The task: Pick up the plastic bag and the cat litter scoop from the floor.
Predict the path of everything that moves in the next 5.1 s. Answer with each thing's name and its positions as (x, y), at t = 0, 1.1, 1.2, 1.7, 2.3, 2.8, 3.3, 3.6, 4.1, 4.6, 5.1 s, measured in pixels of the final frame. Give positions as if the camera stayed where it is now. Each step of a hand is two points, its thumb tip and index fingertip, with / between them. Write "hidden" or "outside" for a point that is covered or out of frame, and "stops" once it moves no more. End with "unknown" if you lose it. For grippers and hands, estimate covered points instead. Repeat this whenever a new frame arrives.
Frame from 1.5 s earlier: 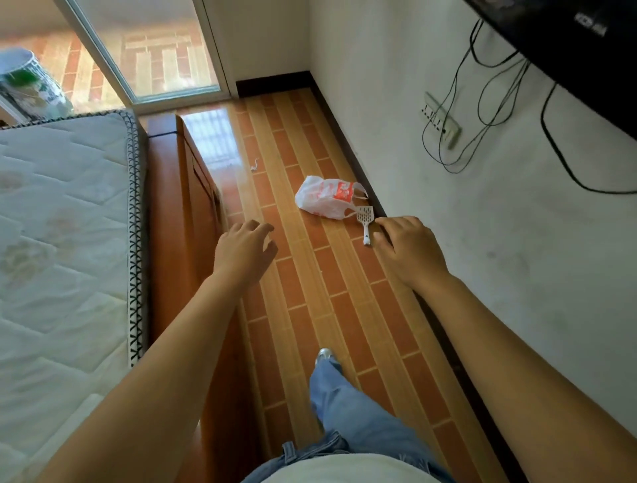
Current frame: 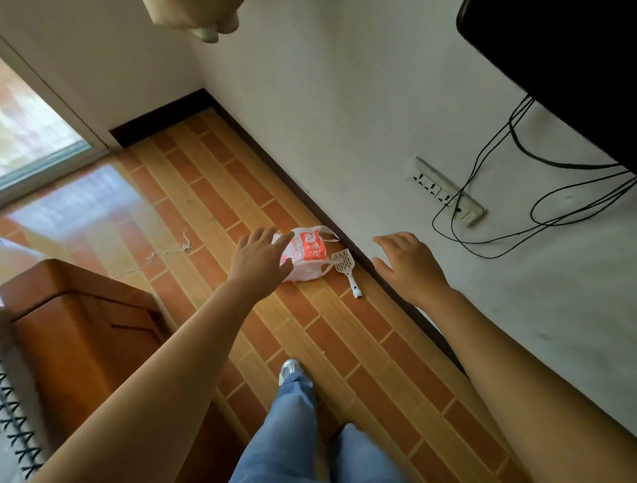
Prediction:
white plastic bag with red print: (304, 253) (304, 253) (304, 253) (304, 253) (292, 260) (298, 264) (299, 266) (293, 263) (274, 314) (302, 357) (412, 386)
white slotted cat litter scoop: (346, 269) (346, 269) (346, 269) (346, 269) (347, 269) (350, 268) (354, 259) (363, 248) (394, 272) (446, 317) (624, 473)
left hand: (294, 255)/(292, 224) (296, 277)/(296, 262) (299, 274)/(299, 259) (308, 265)/(306, 252) (304, 264)/(303, 259) (297, 258)/(297, 259) (287, 255)/(290, 255) (276, 251)/(279, 251) (249, 298)/(251, 290) (283, 331)/(286, 315) (417, 362)/(420, 349)
right hand: (373, 253)/(374, 234) (345, 285)/(349, 276) (346, 284)/(350, 276) (349, 285)/(355, 281) (350, 284)/(356, 283) (353, 283)/(358, 283) (362, 279)/(366, 280) (374, 274)/(380, 275) (415, 316)/(427, 315) (473, 382)/(483, 375) outside

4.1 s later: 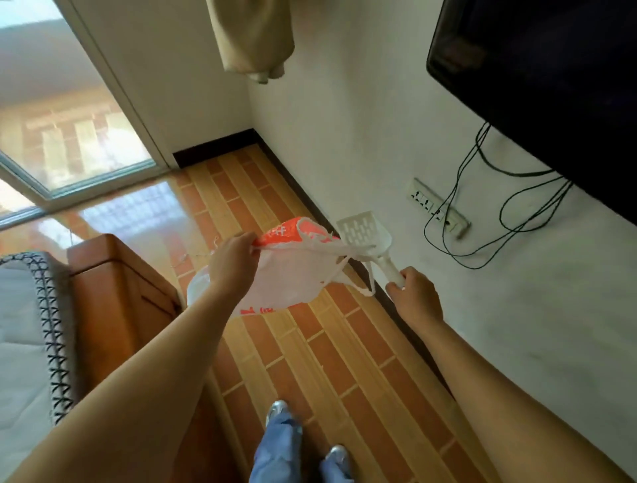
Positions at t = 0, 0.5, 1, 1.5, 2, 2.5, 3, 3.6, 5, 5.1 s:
white plastic bag with red print: (274, 267) (288, 295) (375, 335) outside outside outside outside hidden hidden outside
white slotted cat litter scoop: (372, 245) (407, 289) (561, 450) outside hidden hidden hidden hidden hidden hidden
left hand: (256, 243)/(259, 240) (275, 258)/(280, 252) (375, 299)/(381, 295) (548, 468)/(548, 460) outside outside outside unknown
right hand: (383, 276)/(396, 281) (421, 326)/(433, 325) (542, 477)/(553, 482) outside unknown

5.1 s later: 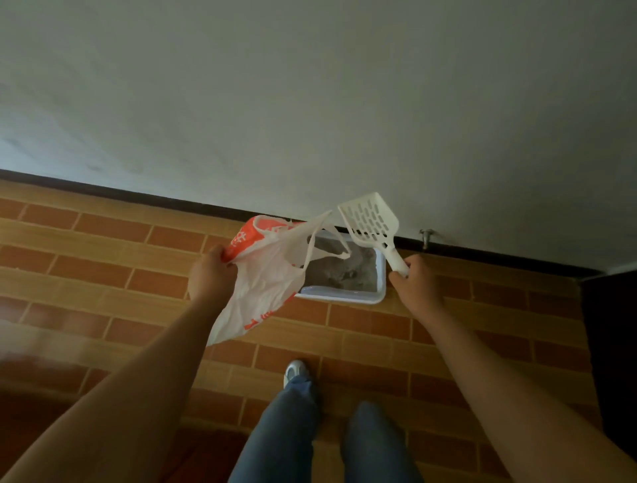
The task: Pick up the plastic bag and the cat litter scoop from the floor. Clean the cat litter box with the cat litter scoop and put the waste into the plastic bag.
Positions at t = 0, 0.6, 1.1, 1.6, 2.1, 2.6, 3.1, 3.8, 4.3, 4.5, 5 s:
white plastic bag with red print: (261, 273) (272, 286) (279, 296) (283, 303) (284, 309) (278, 306) (266, 311) (274, 298) (276, 295) (273, 296) (268, 296)
white slotted cat litter scoop: (374, 230) (336, 249) (329, 260) (320, 265) (331, 268) (335, 267) (331, 267) (346, 263) (360, 271) (358, 274) (352, 282)
left hand: (225, 262)/(233, 256) (250, 286)/(252, 282) (262, 301)/(263, 300) (270, 308)/(271, 303) (310, 288)/(298, 285) (310, 290)/(292, 284) (280, 293)/(278, 291) (283, 281)/(278, 270) (286, 279)/(283, 269) (282, 278)/(279, 269) (273, 276)/(271, 270)
right hand: (391, 272)/(399, 265) (348, 272)/(352, 267) (341, 280)/(344, 275) (331, 284)/(335, 278) (341, 288)/(344, 283) (346, 287)/(349, 282) (342, 287)/(346, 281) (360, 278)/(361, 274) (374, 279)/(372, 276) (372, 278)/(370, 275) (366, 284)/(363, 283)

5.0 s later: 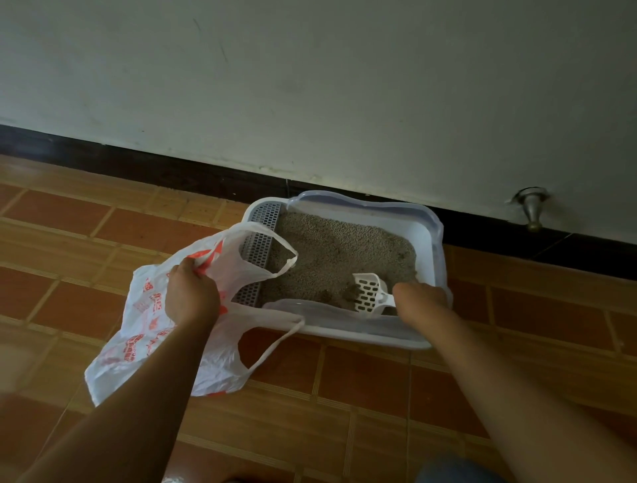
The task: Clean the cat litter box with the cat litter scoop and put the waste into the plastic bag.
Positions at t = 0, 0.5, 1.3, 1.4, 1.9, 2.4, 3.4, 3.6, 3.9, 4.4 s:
white plastic bag with red print: (177, 317) (175, 313) (169, 313) (169, 313) (173, 314) (176, 315) (174, 320) (171, 319) (169, 318) (144, 328)
white slotted cat litter scoop: (374, 295) (354, 297) (325, 293) (324, 284) (337, 251) (335, 243) (339, 246) (324, 236) (286, 242) (222, 273)
gray-brown litter waste clumps: hidden hidden (309, 284) (310, 277) (327, 245) (326, 238) (326, 245) (310, 235) (270, 245) (206, 282)
left hand: (195, 270)/(196, 259) (192, 265)/(191, 254) (185, 266)/(183, 254) (185, 265)/(184, 253) (187, 267)/(186, 254) (191, 268)/(193, 256) (187, 264)/(194, 255) (183, 258)/(188, 250) (173, 255)/(183, 245) (136, 261)/(153, 259)
right hand: (407, 298)/(399, 298) (379, 308)/(377, 308) (354, 309)/(353, 310) (354, 303)/(349, 300) (365, 283)/(361, 275) (359, 279)/(359, 271) (369, 279)/(367, 276) (359, 272)/(354, 265) (335, 274)/(325, 260) (268, 285)/(261, 273)

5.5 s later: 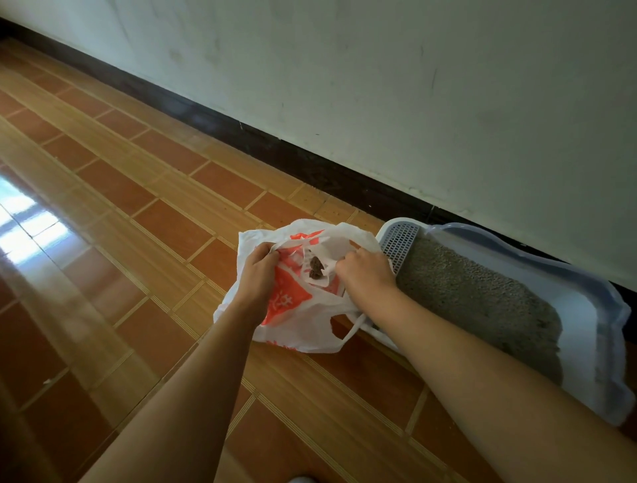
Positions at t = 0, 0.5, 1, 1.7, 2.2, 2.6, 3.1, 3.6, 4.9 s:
white plastic bag with red print: (289, 289) (298, 281) (301, 282) (331, 284) stops
white slotted cat litter scoop: (322, 268) (322, 260) (346, 266) (518, 280) (568, 348) (554, 374) (538, 369) (497, 350) (489, 310)
left hand: (277, 249)/(290, 252) (276, 249)/(291, 249) (286, 247)/(300, 247) (341, 239)/(347, 244) (350, 245)/(356, 252) (346, 246)/(354, 252) (347, 244)/(353, 250) (340, 246)/(347, 253) (332, 247)/(337, 253)
right hand: (344, 274)/(342, 265) (341, 268)/(340, 261) (381, 284)/(378, 268) (576, 329)/(569, 304) (607, 357)/(596, 344) (585, 380)/(589, 362) (559, 374)/(587, 374) (526, 368)/(536, 373) (519, 355)/(513, 341)

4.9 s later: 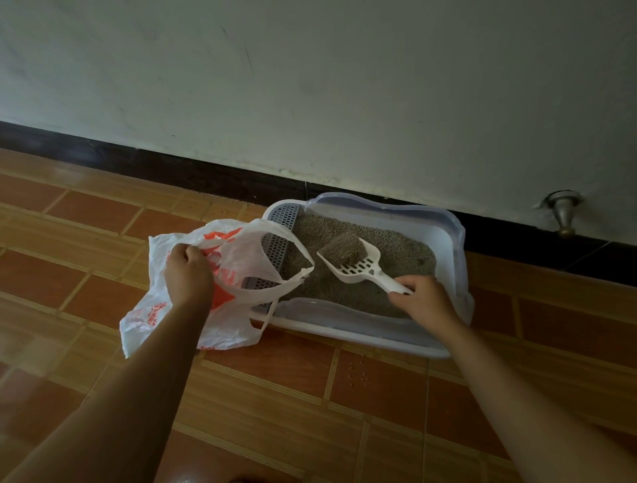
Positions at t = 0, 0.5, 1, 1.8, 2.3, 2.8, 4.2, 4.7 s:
white plastic bag with red print: (204, 287) (200, 288) (200, 288) (198, 289) (195, 288) (187, 290) (147, 296) (145, 299)
white slotted cat litter scoop: (359, 265) (349, 240) (352, 244) (352, 247) (311, 221) (257, 265) (167, 268) (157, 277)
gray-brown litter waste clumps: (344, 250) (340, 223) (342, 237) (342, 242) (295, 218) (241, 267) (160, 273) hidden
left hand: (186, 249)/(201, 254) (176, 253)/(197, 262) (175, 255)/(196, 263) (174, 255)/(193, 261) (170, 252)/(183, 256) (163, 248)/(179, 247) (96, 273)/(110, 278) (91, 277)/(105, 283)
right hand: (389, 296)/(384, 286) (380, 281)/(374, 273) (381, 287)/(378, 278) (382, 287)/(379, 279) (355, 259)/(347, 242) (306, 289)/(296, 276) (199, 267)/(204, 260) (190, 276)/(186, 262)

